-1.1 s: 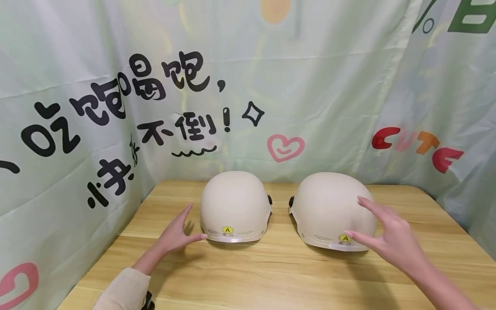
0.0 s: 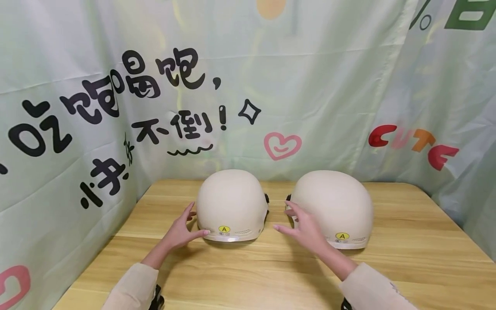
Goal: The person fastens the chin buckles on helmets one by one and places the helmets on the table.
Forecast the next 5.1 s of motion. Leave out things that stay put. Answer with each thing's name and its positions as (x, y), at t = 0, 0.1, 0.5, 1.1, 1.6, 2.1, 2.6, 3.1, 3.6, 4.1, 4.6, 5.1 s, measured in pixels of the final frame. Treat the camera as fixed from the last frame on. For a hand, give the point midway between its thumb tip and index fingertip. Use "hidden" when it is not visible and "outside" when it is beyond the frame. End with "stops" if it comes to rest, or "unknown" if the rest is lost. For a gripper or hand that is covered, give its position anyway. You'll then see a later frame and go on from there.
beige helmet: (232, 206) (232, 206) (232, 206) (232, 205) (231, 206) (231, 206) (230, 203) (229, 198) (230, 190) (231, 184) (228, 185) (229, 188)
left hand: (204, 217) (204, 217) (206, 218) (206, 218) (205, 219) (204, 218) (200, 213) (199, 205) (199, 195) (199, 186) stops
right hand: (283, 214) (280, 214) (268, 216) (261, 216) (261, 216) (262, 217) (261, 214) (262, 206) (261, 198) (262, 189) stops

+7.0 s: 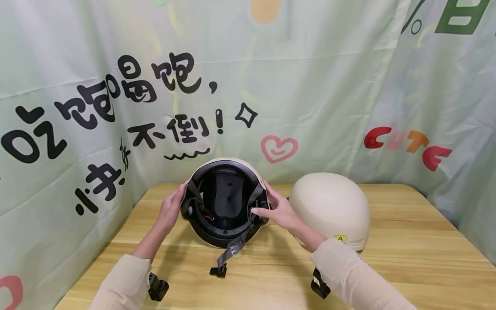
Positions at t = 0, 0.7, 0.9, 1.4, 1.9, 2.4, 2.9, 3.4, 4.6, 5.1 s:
beige helmet: (225, 202) (226, 205) (225, 206) (225, 206) (225, 205) (227, 207) (231, 207) (234, 209) stops
left hand: (188, 184) (189, 183) (190, 184) (189, 187) (190, 190) (190, 185) (208, 189) (222, 200) (231, 221) (229, 223)
right hand: (262, 194) (261, 194) (262, 195) (260, 197) (259, 198) (266, 196) (270, 193) (271, 188) (269, 180) (267, 180)

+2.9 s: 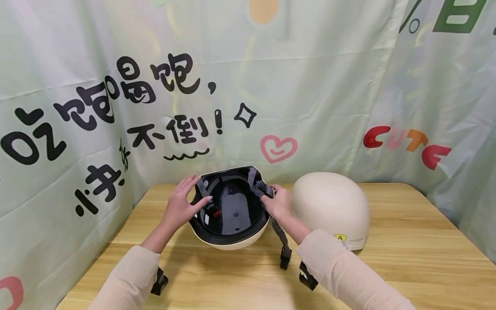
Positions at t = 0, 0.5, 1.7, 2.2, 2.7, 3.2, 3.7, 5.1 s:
beige helmet: (230, 208) (234, 209) (237, 211) (236, 211) (237, 212) (242, 210) (240, 209) (233, 211)
left hand: (208, 189) (221, 200) (231, 221) (229, 223) (229, 227) (233, 216) (229, 207) (222, 202)
right hand: (270, 193) (271, 188) (268, 180) (266, 180) (268, 181) (277, 186) (280, 190) (272, 199)

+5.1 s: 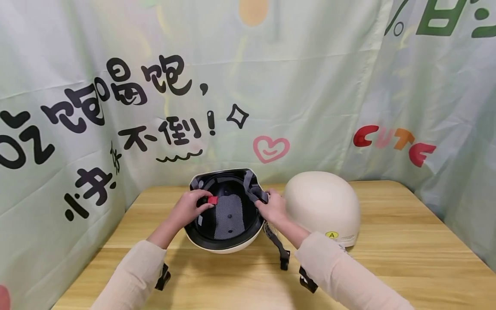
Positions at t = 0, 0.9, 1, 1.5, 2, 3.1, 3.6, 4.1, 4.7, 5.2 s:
right hand: (265, 198) (278, 230) (280, 237) (285, 259) (287, 264) (285, 274) (284, 259) (281, 233) (266, 209) (251, 197)

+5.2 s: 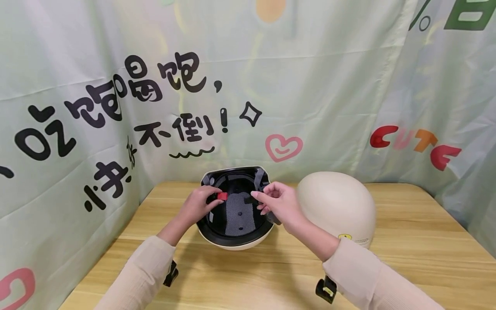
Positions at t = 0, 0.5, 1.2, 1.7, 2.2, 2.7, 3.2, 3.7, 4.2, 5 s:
left hand: (226, 198) (225, 198) (225, 197) (226, 195) (228, 197) (229, 198) (231, 199) (232, 203) (235, 205) (233, 199)
right hand: (262, 196) (250, 183) (244, 184) (243, 190) (241, 194) (240, 198) (242, 200) (244, 205) (241, 207) (250, 192)

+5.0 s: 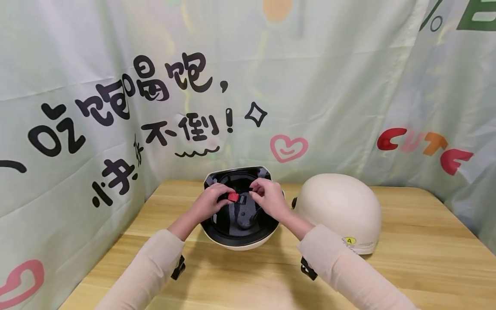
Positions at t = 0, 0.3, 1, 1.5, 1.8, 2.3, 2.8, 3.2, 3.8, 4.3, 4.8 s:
beige helmet: (240, 208) (241, 209) (239, 209) (240, 210) (239, 214) (242, 216) (243, 214) (245, 206) (246, 193) (246, 187) (244, 189)
left hand: (237, 199) (236, 203) (201, 173) (207, 185) (211, 185) (209, 182) (211, 183) (212, 183) (211, 178) (212, 183) (213, 196)
right hand: (254, 192) (262, 186) (281, 171) (276, 185) (276, 189) (279, 188) (278, 188) (278, 183) (285, 173) (282, 181) (281, 193)

